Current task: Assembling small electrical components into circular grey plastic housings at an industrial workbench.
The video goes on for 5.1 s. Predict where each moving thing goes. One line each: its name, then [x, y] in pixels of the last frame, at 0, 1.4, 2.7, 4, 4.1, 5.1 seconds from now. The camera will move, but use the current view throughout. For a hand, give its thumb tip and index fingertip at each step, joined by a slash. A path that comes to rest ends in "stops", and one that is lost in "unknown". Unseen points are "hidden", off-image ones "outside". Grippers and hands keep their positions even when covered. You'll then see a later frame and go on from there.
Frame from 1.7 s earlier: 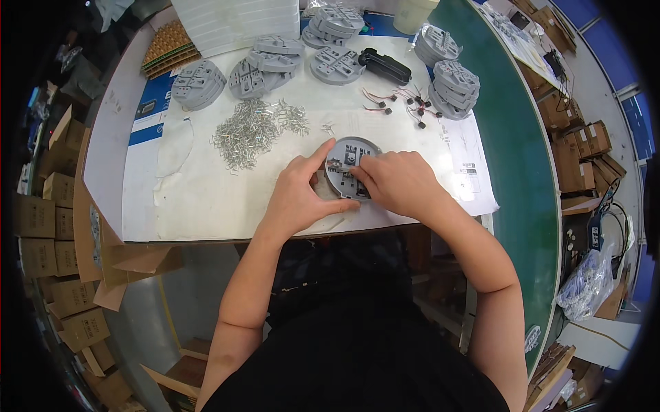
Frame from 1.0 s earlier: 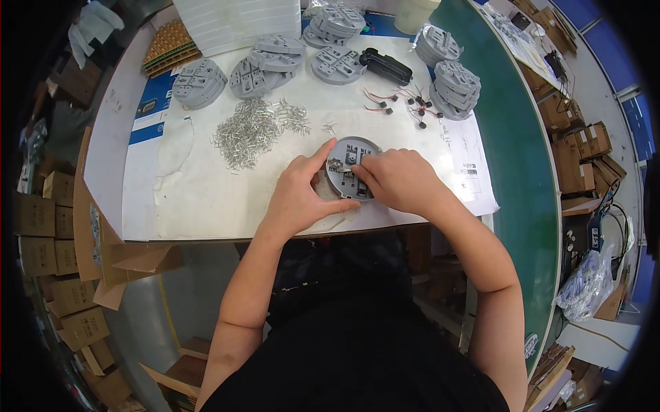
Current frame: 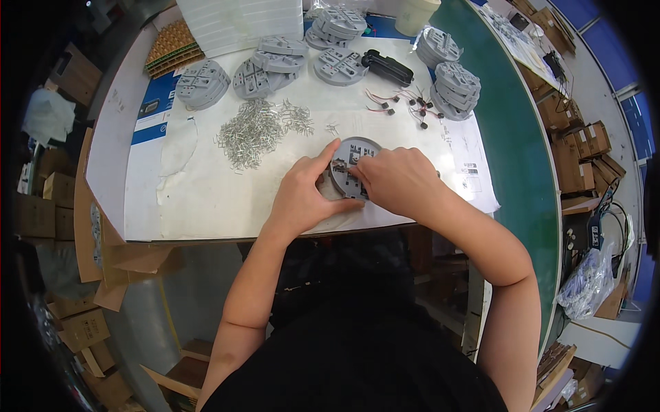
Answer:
round grey plastic housing: [356, 166] [534, 234] stops
round grey plastic housing: [458, 79] [455, 79] [336, 186] [339, 183] [339, 183] [344, 180]
metal tweezers: [349, 168] [478, 82] [362, 102] [352, 128] [352, 128] [360, 120]
left hand: [357, 208]/[337, 141] [293, 178]/[295, 165] [342, 216]/[335, 166] [345, 212]/[335, 163] [345, 212]/[335, 163] [347, 207]/[336, 155]
right hand: [354, 174]/[374, 181] [472, 96]/[475, 92] [350, 126]/[356, 123] [362, 136]/[364, 129] [364, 135]/[365, 127] [354, 149]/[356, 132]

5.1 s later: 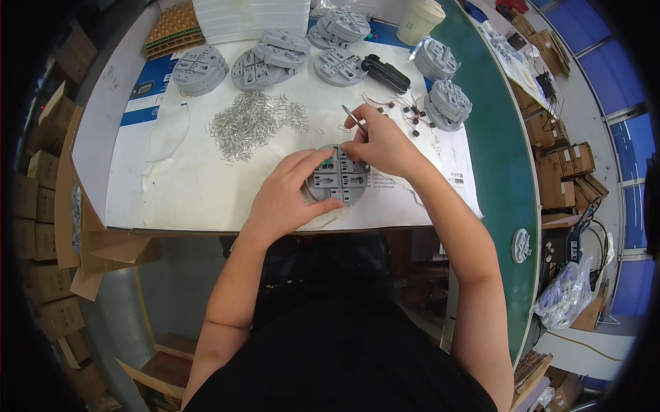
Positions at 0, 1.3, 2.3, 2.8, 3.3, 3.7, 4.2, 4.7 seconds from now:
metal tweezers: [355, 119] [358, 196] [399, 115] [393, 169] [381, 172] [359, 182] [352, 194] [387, 170]
small green component: [327, 163] [335, 153] [342, 154] stops
small black component with wires: [385, 117] [385, 117] [378, 123] [362, 160] [368, 172] hidden hidden hidden
left hand: [335, 205]/[329, 152] [333, 159]/[336, 152] [342, 160]/[346, 127] [351, 164]/[349, 156] [347, 174]/[341, 178] [337, 188]/[326, 186] [341, 193]/[333, 171] [343, 209]/[342, 150]
right hand: [346, 148]/[349, 131] [353, 191]/[351, 161] [378, 131]/[380, 120] [360, 170]/[359, 155] [368, 177]/[368, 164] [365, 190]/[361, 178] [365, 191]/[364, 184] [392, 142]/[367, 178]

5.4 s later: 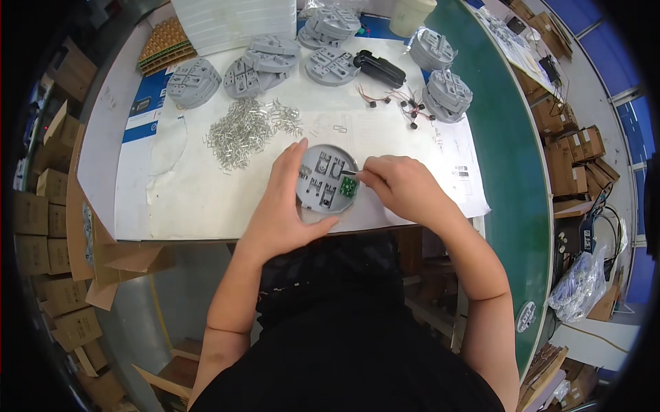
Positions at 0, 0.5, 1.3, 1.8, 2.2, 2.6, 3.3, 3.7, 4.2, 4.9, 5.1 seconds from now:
round grey plastic housing: [328, 179] [334, 178] [335, 179] [336, 179] [336, 178] [335, 180] [334, 175] [333, 173] [342, 175] [515, 152] [523, 183]
metal tweezers: [354, 172] [333, 181] [336, 177] [335, 180] [333, 180] [335, 179] hidden hidden [354, 171] [535, 157] [512, 140]
left hand: [339, 217]/[309, 145] [346, 220]/[318, 152] [347, 219]/[320, 153] [346, 219]/[320, 153] [346, 219]/[321, 153] [345, 219]/[321, 152] [346, 219]/[320, 154] [347, 220]/[321, 155] [330, 213]/[318, 157] [310, 190]/[311, 178] [324, 193]/[326, 179]
right hand: [358, 177]/[373, 180] [343, 183]/[359, 188] [342, 182]/[360, 187] [342, 184]/[356, 190] [338, 183]/[355, 189] [339, 184]/[355, 189] [338, 186]/[349, 187] [340, 192]/[353, 192] [349, 195]/[356, 185] [530, 146]/[531, 151] [455, 114]/[454, 110]

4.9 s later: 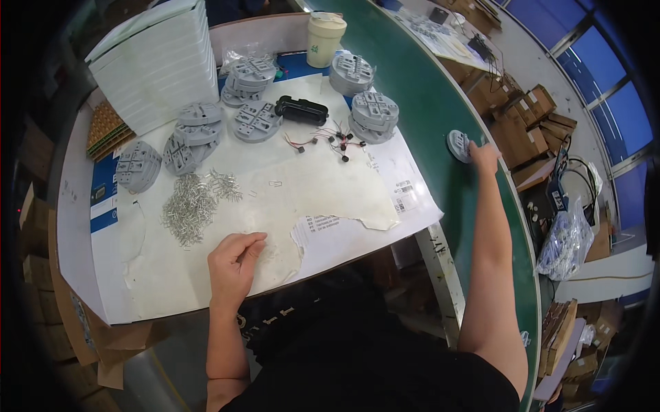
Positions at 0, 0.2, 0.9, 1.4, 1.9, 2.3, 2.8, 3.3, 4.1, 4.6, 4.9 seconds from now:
round grey plastic housing: [460, 146] [461, 190] stops
round grey plastic housing: [257, 121] [257, 121] [262, 121] [265, 232] [269, 246] [277, 239] [279, 239] [273, 238] [282, 238] stops
metal tweezers: [484, 142] [455, 135] [272, 118] [279, 140] [286, 165] [286, 180] [283, 177] [286, 235] [303, 251] [300, 144] [318, 164]
small green component: hidden [273, 242] [257, 231] [257, 240] [258, 248] [256, 229] [258, 230] [250, 229] [272, 215] stops
small black component with wires: [301, 149] [301, 149] [301, 149] [301, 149] [301, 149] [301, 149] [301, 149] [301, 149] [301, 149] [292, 172] [286, 188]
small metal wire clip: [275, 183] [275, 183] [275, 183] [275, 183] [281, 184] [279, 209] hidden hidden hidden hidden hidden
left hand: [264, 246]/[262, 235] [277, 246]/[275, 233] [266, 235]/[259, 220] [275, 258]/[260, 226] [280, 264]/[263, 241] [282, 255]/[263, 223] [284, 253]/[264, 221] [277, 252]/[256, 223] [277, 220]/[272, 213] [285, 224]/[277, 206] [276, 208]/[255, 178]
right hand: [475, 134]/[479, 138] [388, 131]/[387, 127] [285, 120]/[284, 117] [296, 217]/[289, 208] [288, 186]/[293, 177] [286, 207]/[288, 200] [285, 212]/[286, 195] [286, 234]/[275, 216] [301, 248]/[288, 220] [309, 155]/[308, 142] [296, 190]/[293, 180]

